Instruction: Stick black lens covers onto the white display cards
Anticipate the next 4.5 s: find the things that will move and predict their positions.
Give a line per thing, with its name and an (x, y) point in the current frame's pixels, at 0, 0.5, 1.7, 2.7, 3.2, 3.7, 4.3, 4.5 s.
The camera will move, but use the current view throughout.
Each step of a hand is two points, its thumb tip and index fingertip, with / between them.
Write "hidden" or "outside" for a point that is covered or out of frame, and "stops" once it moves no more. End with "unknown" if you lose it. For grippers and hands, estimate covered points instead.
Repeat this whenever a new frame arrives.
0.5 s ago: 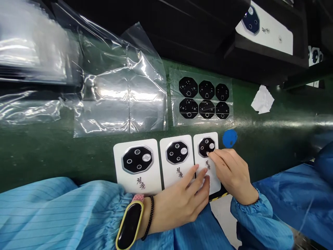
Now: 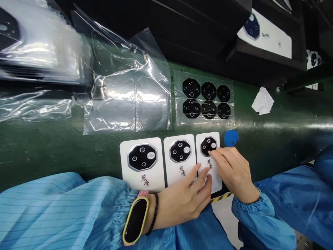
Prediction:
white wiping cloth: (211, 153) (217, 150) (203, 149) (205, 160) (175, 164) (172, 163) stops
left hand: (206, 199)/(210, 185) (205, 200)/(210, 185) (203, 199)/(208, 186) (204, 204)/(209, 189) (188, 225)/(195, 200) (184, 221)/(192, 198) stops
right hand: (219, 154)/(208, 154) (219, 148)/(214, 152) (210, 148)/(203, 148) (210, 156)/(203, 162) (182, 162)/(174, 165) stops

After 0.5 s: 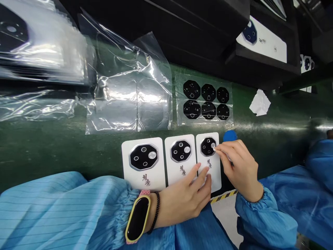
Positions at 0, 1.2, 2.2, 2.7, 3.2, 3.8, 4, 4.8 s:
white wiping cloth: (216, 149) (204, 148) (206, 160) (177, 163) (174, 162) (174, 162) (174, 162) (167, 157)
left hand: (206, 198)/(210, 184) (204, 198)/(208, 185) (205, 203)/(209, 188) (188, 223)/(196, 199) (185, 219)/(193, 197) stops
right hand: (219, 148)/(214, 152) (210, 148)/(203, 148) (210, 155)/(204, 161) (183, 161)/(175, 164) (182, 162)/(172, 164) (182, 162)/(173, 163) (182, 161)/(174, 163) (175, 155)/(168, 157)

